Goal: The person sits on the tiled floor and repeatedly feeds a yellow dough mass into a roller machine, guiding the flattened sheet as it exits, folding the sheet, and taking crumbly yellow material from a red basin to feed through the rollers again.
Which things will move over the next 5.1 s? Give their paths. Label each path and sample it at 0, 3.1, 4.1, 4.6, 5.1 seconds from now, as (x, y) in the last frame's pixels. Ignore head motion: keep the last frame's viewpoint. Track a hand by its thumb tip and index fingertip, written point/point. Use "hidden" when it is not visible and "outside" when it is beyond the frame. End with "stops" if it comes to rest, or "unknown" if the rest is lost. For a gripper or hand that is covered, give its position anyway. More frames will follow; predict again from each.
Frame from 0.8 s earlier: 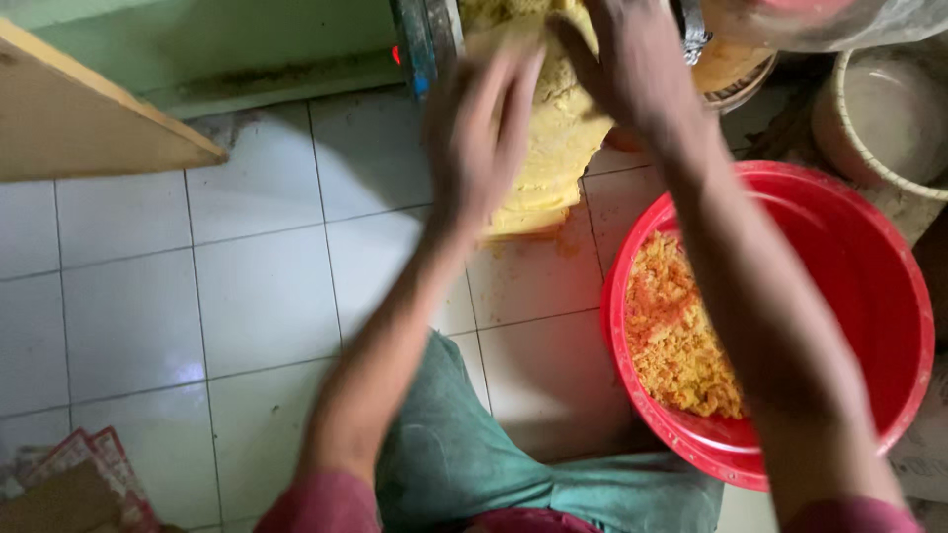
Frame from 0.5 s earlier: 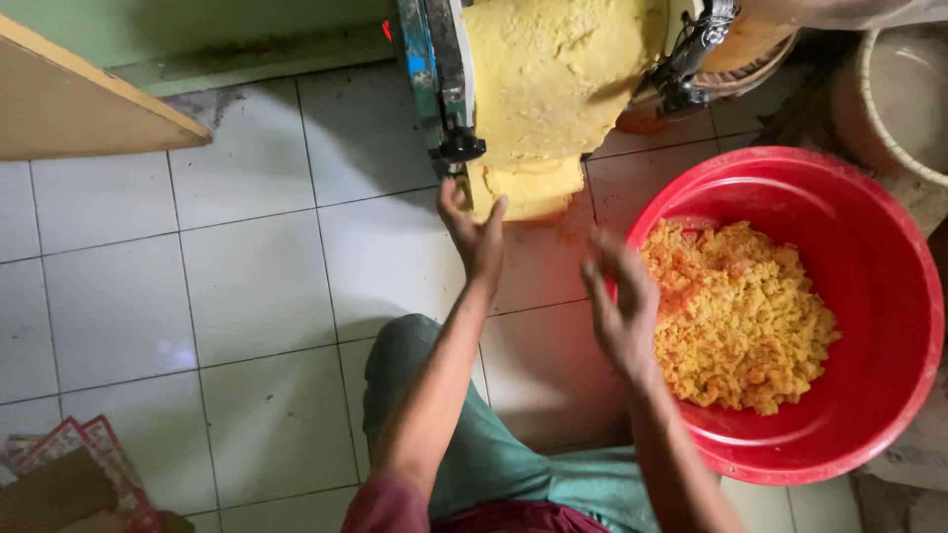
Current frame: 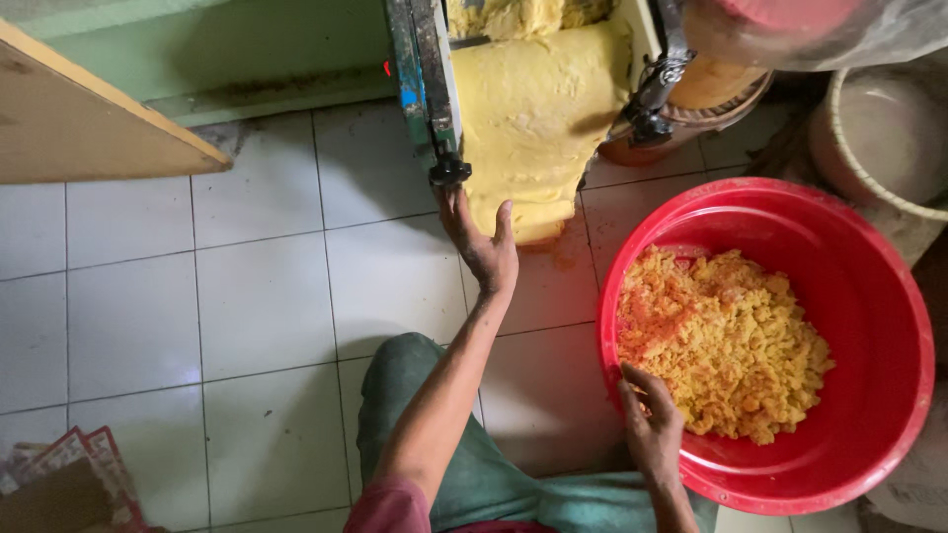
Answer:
yellow dough sheet: (530, 126) (513, 189) (523, 255) (526, 257) (522, 266)
left hand: (508, 203)/(465, 188) (456, 14)/(442, 32) (499, 254)/(474, 209) (498, 280)/(486, 227) (500, 248)/(493, 233)
right hand: (625, 386)/(625, 368) (630, 71)/(647, 75) (561, 228)/(562, 203) (530, 321)/(533, 299) (544, 253)/(540, 223)

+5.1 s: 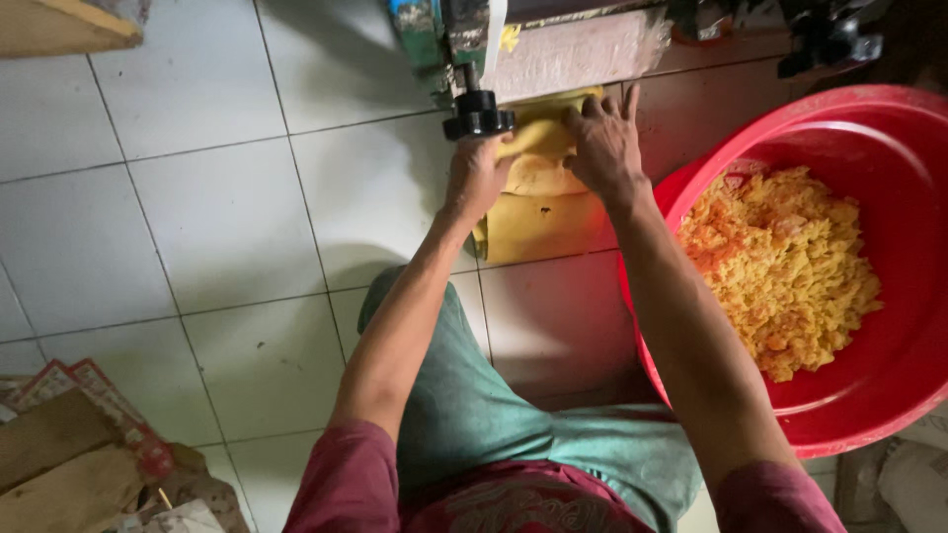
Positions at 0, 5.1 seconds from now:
yellow dough sheet: (542, 181) (562, 177)
left hand: (516, 158)/(508, 138) outside
right hand: (570, 163)/(569, 123) (572, 377)/(569, 365)

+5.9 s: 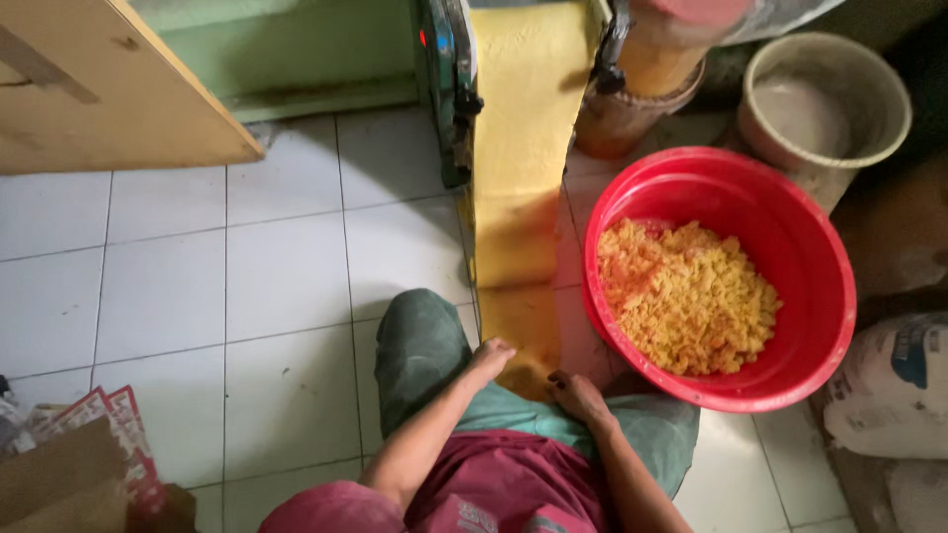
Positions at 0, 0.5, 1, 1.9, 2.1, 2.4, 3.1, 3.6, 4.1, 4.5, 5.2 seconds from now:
yellow dough sheet: (518, 200) (519, 198) (520, 196) (534, 193) (548, 186) (549, 201) (565, 197) (546, 208) (521, 193) (540, 189) (532, 202)
left hand: (529, 342)/(523, 335) (530, 360)/(522, 346) (532, 360)/(525, 344) (492, 284)/(484, 278) (462, 247)/(455, 243) (459, 200)/(461, 191) (496, 208)/(482, 197) (498, 272)/(490, 260) (521, 307)/(509, 298) (530, 343)/(538, 333) (531, 337)/(520, 346)
right hand: (541, 384)/(544, 374) (541, 384)/(545, 371) (541, 384)/(546, 372) (541, 334)/(542, 335) (561, 262)/(557, 265) (562, 197)/(560, 204) (551, 199)/(556, 208) (544, 296)/(557, 291) (535, 285)/(555, 274) (560, 280)/(539, 282) (542, 351)/(535, 363)

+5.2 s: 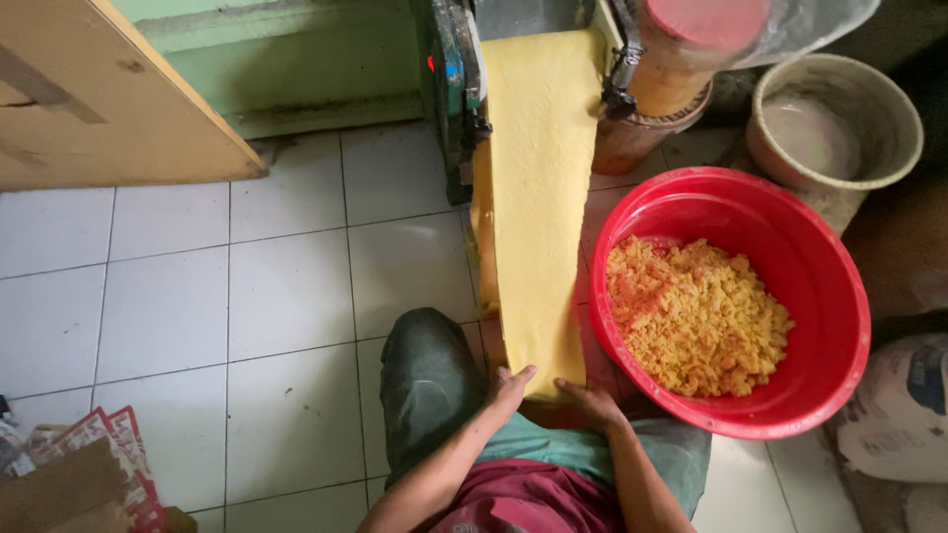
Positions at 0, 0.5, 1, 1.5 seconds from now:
left hand: (539, 359)/(527, 367) (534, 356)/(523, 356) (529, 351)/(522, 350) (530, 356)/(530, 346)
right hand: (550, 375)/(543, 386) (552, 375)/(547, 384) (553, 369)/(546, 371) (557, 359)/(549, 360)

